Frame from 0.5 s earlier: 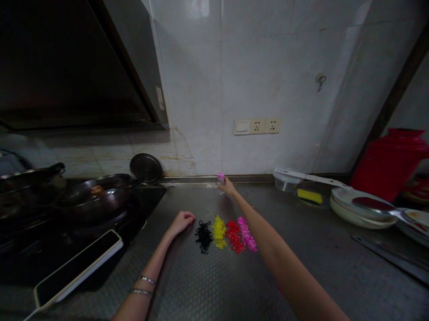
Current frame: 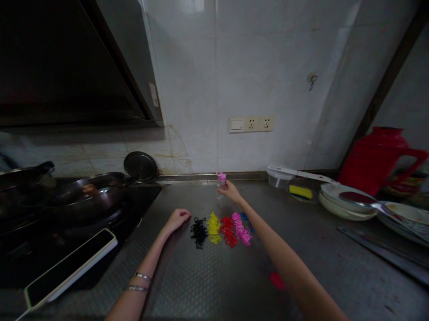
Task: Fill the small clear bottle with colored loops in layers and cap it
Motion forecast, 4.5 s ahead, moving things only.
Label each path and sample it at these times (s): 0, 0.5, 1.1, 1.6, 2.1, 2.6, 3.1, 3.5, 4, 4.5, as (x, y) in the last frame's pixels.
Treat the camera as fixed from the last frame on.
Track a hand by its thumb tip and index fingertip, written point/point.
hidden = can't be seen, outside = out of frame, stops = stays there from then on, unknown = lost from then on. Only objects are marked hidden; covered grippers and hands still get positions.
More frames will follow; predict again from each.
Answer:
small clear bottle: (222, 189) (224, 201) stops
pink bottle cap: (222, 178) (223, 188) (224, 188) (224, 186) (225, 185) (224, 186) (224, 185) (224, 185) (224, 185) (217, 179)
left hand: (189, 216)/(191, 218) (190, 215)/(192, 217) (220, 194)/(217, 180) (226, 190)/(223, 178) (229, 188)/(224, 177) (226, 191)/(224, 180) (227, 189)/(224, 181) (228, 189)/(224, 183) (228, 192)/(227, 182) (220, 186)/(218, 179)
right hand: (218, 190)/(220, 185) (221, 202)/(224, 195) (221, 203)/(223, 196) (221, 203)/(224, 196) (222, 202)/(224, 194) (221, 202)/(224, 195) stops

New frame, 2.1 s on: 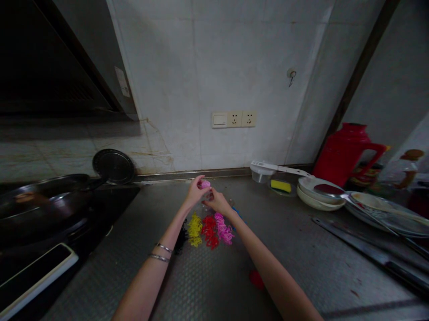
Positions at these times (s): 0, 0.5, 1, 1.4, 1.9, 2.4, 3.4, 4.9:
small clear bottle: (207, 199) (207, 200) (207, 198) (207, 198) (206, 199) (207, 200) (206, 198) (168, 203)
pink bottle cap: (206, 185) (205, 185) (205, 184) (205, 184) (205, 185) (198, 179) (194, 202) (191, 204)
left hand: (210, 188)/(206, 176) (207, 191)/(205, 179) (208, 189)/(206, 180) (210, 188)/(206, 182) (209, 192)/(209, 181) (201, 185)/(199, 178) (195, 207)/(195, 199) (171, 211)/(172, 203)
right hand: (204, 203)/(206, 193) (203, 203)/(206, 195) (203, 202)/(207, 195) (204, 203)/(206, 194) (203, 203)/(207, 196) (203, 202)/(208, 197) (203, 203)/(207, 197) (164, 211)/(169, 201)

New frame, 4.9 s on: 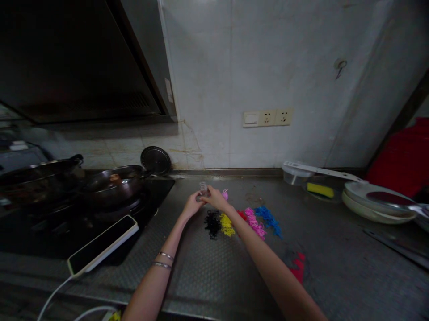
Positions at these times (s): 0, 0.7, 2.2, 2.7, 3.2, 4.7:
small bunch of black loops: hidden (214, 220) (211, 191) (204, 183) (204, 183) (206, 207)
left hand: (206, 201)/(207, 194) (205, 202)/(204, 195) (210, 204)/(208, 197) (209, 204)/(209, 197) (209, 204)/(209, 197) (214, 235)/(216, 223)
right hand: (201, 200)/(204, 192) (215, 231)/(214, 221) (213, 194)/(212, 193) (205, 187)/(205, 185) (204, 187)/(205, 184) (204, 198)/(205, 194)

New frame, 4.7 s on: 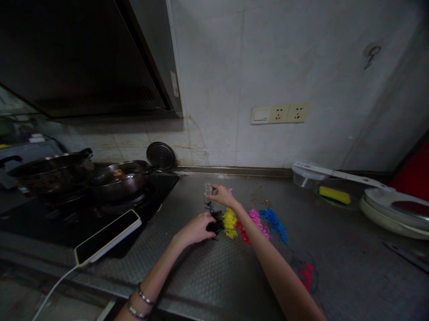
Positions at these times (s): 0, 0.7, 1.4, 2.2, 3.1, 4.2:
bunch of black loops: (212, 227) (209, 223) (207, 181) (210, 185) (208, 186) (209, 205)
left hand: (215, 236)/(217, 223) (210, 227)/(215, 225) (204, 183)/(208, 182) (208, 184)/(211, 185) stops

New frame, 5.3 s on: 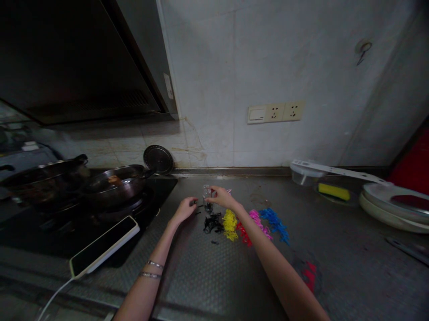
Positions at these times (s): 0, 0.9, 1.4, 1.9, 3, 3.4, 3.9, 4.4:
single black loop: (200, 206) (200, 206) (200, 206) (200, 206) (202, 206) (196, 183) (206, 179) hidden
single black loop: hidden (213, 190) hidden hidden (212, 184) (208, 182) (207, 184) (210, 180)
left hand: (196, 205)/(199, 200) (197, 207)/(200, 203) (193, 205)/(194, 204) (195, 203)/(195, 204) (200, 206)/(200, 209) (197, 185)/(198, 186) (206, 179)/(208, 179) (204, 183)/(207, 182)
right hand: (206, 200)/(207, 193) (222, 192)/(216, 186) (213, 189)/(208, 186) unknown

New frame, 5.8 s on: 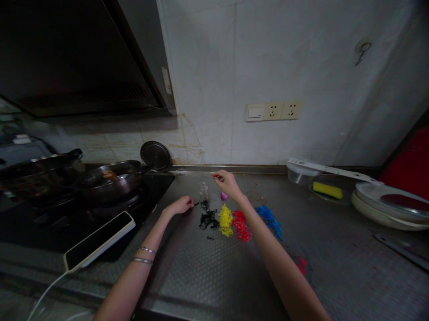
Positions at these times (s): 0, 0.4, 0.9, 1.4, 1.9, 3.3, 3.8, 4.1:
single black loop: hidden (197, 204) (195, 201) (201, 180) hidden hidden hidden hidden
left hand: (192, 205)/(193, 208) (196, 204)/(196, 204) (192, 201)/(193, 204) (197, 179)/(199, 181) (204, 182)/(203, 177) (209, 200)/(207, 196) stops
right hand: (216, 179)/(211, 177) (217, 178)/(211, 177) (217, 178)/(212, 177) (221, 176)/(215, 173) (221, 175)/(216, 171) (209, 219)/(210, 212) (209, 216)/(208, 214) (209, 213)/(207, 210)

